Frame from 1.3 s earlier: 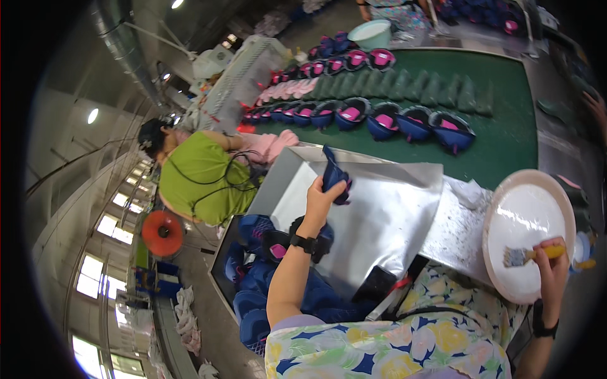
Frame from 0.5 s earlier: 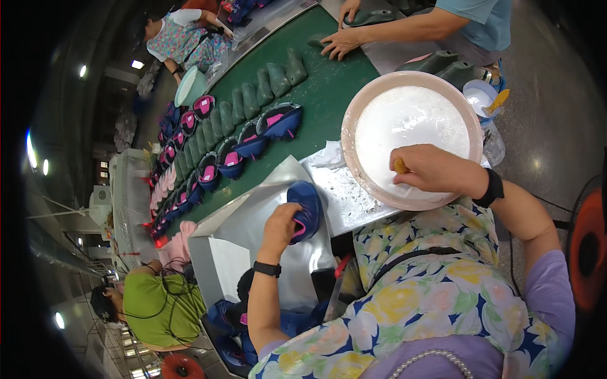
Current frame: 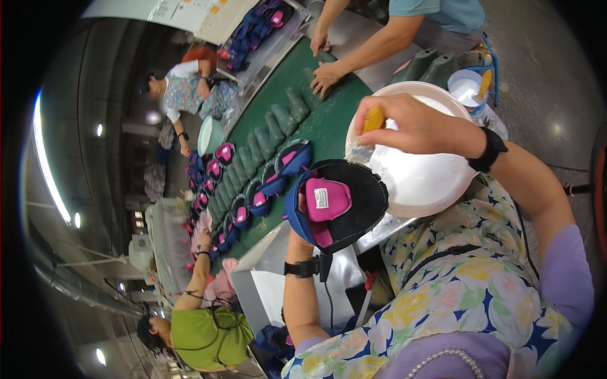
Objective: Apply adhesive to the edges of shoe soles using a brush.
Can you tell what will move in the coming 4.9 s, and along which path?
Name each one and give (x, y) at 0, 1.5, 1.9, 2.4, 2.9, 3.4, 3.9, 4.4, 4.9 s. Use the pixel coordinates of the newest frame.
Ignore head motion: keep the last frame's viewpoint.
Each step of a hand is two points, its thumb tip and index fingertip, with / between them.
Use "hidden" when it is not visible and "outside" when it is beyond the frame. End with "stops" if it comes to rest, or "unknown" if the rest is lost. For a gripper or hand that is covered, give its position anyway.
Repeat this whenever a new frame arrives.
yellow-handled glue brush: (367, 131) (363, 175) (389, 143) (379, 153) (391, 189) (453, 140) (453, 143) (438, 146) (408, 155)
navy and pink shoe upper: (337, 204) (384, 212) (383, 189) (367, 200) (328, 190) (300, 148) (297, 158) stops
navy and pink shoe upper: hidden hidden hidden hidden hidden hidden hidden (294, 279) (327, 235)
left hand: (287, 198)/(297, 178) (354, 195)/(372, 182) (345, 190)/(362, 178) (325, 196)/(327, 182) (316, 199)/(312, 190) (308, 165)/(301, 157) (286, 231)/(281, 224) (294, 280)/(288, 277) (326, 248)/(316, 230)
right hand: (369, 140)/(370, 127) (366, 191)/(365, 177) (385, 154)/(388, 142) (384, 163)/(382, 152) (393, 197)/(392, 183) (457, 135)/(457, 128) (458, 131)/(456, 129) (436, 140)/(434, 138) (408, 162)/(409, 152)

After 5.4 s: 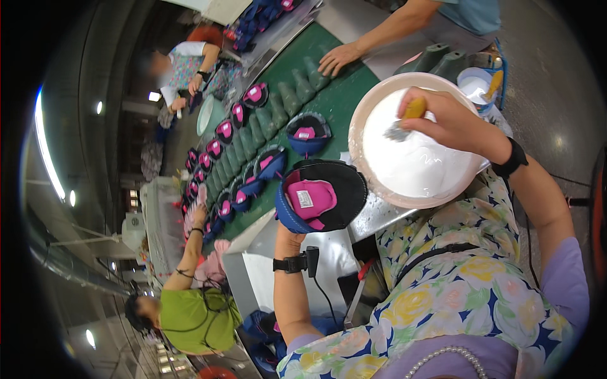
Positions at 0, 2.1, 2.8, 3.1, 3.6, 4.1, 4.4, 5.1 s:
yellow-handled glue brush: (408, 117) (376, 133) (391, 176) (435, 126) (462, 136) (441, 152) (422, 165) (416, 178)
navy and pink shoe upper: (321, 196) (363, 193) (332, 179) (311, 165) (310, 133) stops
left hand: (284, 193)/(294, 180) (332, 182)/(330, 171) (312, 187)/(308, 178) (304, 176)/(300, 169) (313, 144)/(300, 139) (243, 344)/(236, 355) (273, 349)/(277, 357) (237, 293)/(221, 289)
right hand: (407, 128)/(408, 115) (377, 145)/(378, 131) (394, 182)/(395, 172) (435, 126)/(437, 118) (466, 129)/(466, 123) (449, 135)/(444, 134) (428, 150)/(424, 147) (418, 163)/(417, 156)

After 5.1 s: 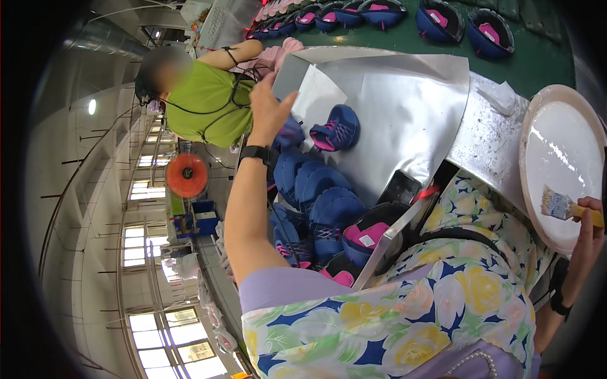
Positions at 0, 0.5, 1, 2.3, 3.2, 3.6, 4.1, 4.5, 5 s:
yellow-handled glue brush: (572, 210) (570, 214) (570, 216) (575, 211) (593, 174) hidden (595, 151) (572, 154) (597, 178)
navy and pink shoe upper: (337, 218) (343, 206) (346, 134) (437, 104) (437, 52) (526, 120) (531, 112) (547, 123) (503, 147)
navy and pink shoe upper: (324, 188) (333, 185) (355, 107) (384, 74) stops
navy and pink shoe upper: (308, 178) (309, 180) (350, 90) (393, 53) stops
navy and pink shoe upper: (289, 171) (290, 174) (341, 75) (378, 33) stops
navy and pink shoe upper: (287, 131) (343, 111) stops
left hand: (294, 100)/(278, 84) (347, 220)/(323, 179) (350, 116)/(332, 79) (433, 94)/(458, 93) (412, 40)/(415, 23) (515, 84)/(520, 70) (511, 91)/(508, 61) (521, 109)/(518, 74) (502, 106)/(508, 95)
right hand: (586, 210)/(586, 202) (585, 215)/(584, 206) (582, 217)/(581, 211) (588, 216)/(588, 209) (587, 173)/(592, 170) unknown

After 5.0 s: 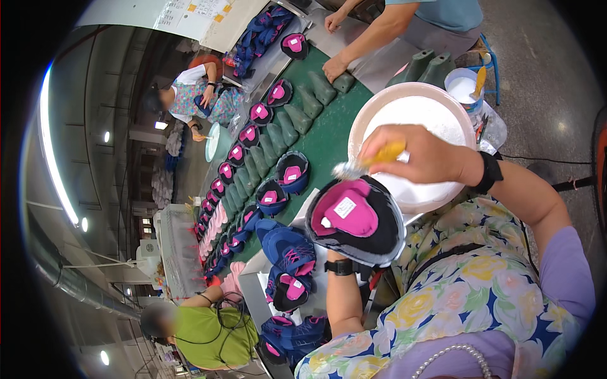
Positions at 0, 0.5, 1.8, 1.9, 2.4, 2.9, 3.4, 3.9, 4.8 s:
yellow-handled glue brush: (372, 159) (365, 150) (450, 134) (451, 135) (399, 154) (404, 122) (392, 112) (392, 147) (383, 143)
navy and pink shoe upper: (356, 220) (372, 204) (297, 159) stops
navy and pink shoe upper: (290, 251) (290, 251) (290, 251) (290, 251) (288, 246) (293, 234) (347, 172) (339, 167) (377, 191)
left hand: (334, 202)/(335, 187) (351, 202)/(343, 189) (312, 166)/(299, 158) (304, 175)/(287, 164) (307, 263)/(306, 249) (276, 238)/(272, 227) (330, 186)/(323, 171) (332, 178)/(308, 171) (362, 187)/(367, 173)
right hand: (375, 172)/(371, 160) (364, 168)/(366, 154) (454, 133)/(453, 126) (455, 132)/(453, 125) (401, 158)/(402, 151) (404, 128)/(403, 119) (383, 120)/(394, 106) (383, 144)/(396, 138) (382, 157)/(384, 144)

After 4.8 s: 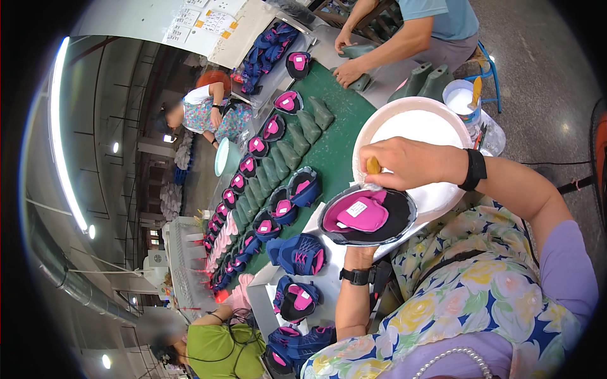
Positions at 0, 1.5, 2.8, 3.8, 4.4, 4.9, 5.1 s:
yellow-handled glue brush: (372, 171) (416, 143) (403, 136) (389, 158) (365, 206) (380, 149) (388, 138)
navy and pink shoe upper: (367, 214) (318, 173) (314, 166) stops
navy and pink shoe upper: (301, 255) (301, 255) (311, 240) (340, 185) (375, 229) (376, 210) (381, 209)
left hand: (358, 208)/(364, 195) (320, 190)/(314, 184) (286, 250)/(283, 241) (333, 198)/(310, 190) (364, 205)/(374, 192) (357, 200)/(365, 185) (351, 199)/(357, 182)
right hand: (371, 184)/(373, 172) (419, 142)/(418, 135) (401, 144)/(402, 136) (379, 151)/(390, 148) (376, 214)/(372, 206) (378, 162)/(382, 150) (384, 154)/(388, 143)

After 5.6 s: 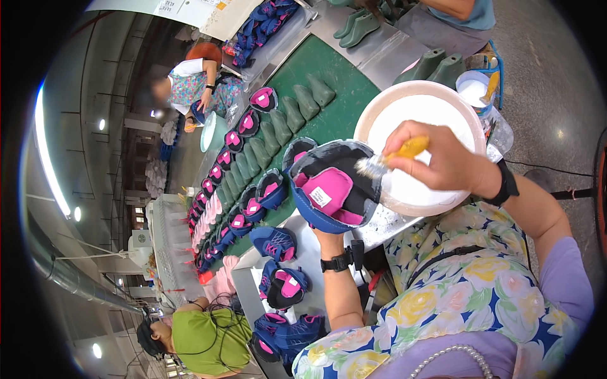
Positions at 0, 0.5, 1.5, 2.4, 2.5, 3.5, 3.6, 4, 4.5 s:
yellow-handled glue brush: (393, 157) (390, 179) (388, 188) (412, 132) (420, 139) (394, 183) (398, 185) (399, 126) (396, 130)
navy and pink shoe upper: (335, 187) (327, 182) (326, 181) (303, 160) (306, 154) (295, 166) stops
navy and pink shoe upper: (274, 243) (274, 243) (274, 243) (274, 243) (274, 243) (268, 239) (267, 240) (320, 209) (344, 178)
left hand: (318, 192)/(316, 174) (314, 197)/(310, 179) (315, 201)/(305, 185) (307, 177)/(300, 169) (311, 165)/(306, 159) (280, 246)/(270, 240) (277, 244)/(266, 239) (294, 212)/(298, 200) (335, 191)/(317, 177)
right hand: (393, 171)/(393, 159) (385, 186)/(388, 174) (389, 197)/(391, 182) (414, 132)/(415, 120) (424, 143)/(424, 133) (397, 189)/(396, 179) (399, 195)/(397, 185) (398, 135)/(398, 123) (387, 138)/(402, 126)

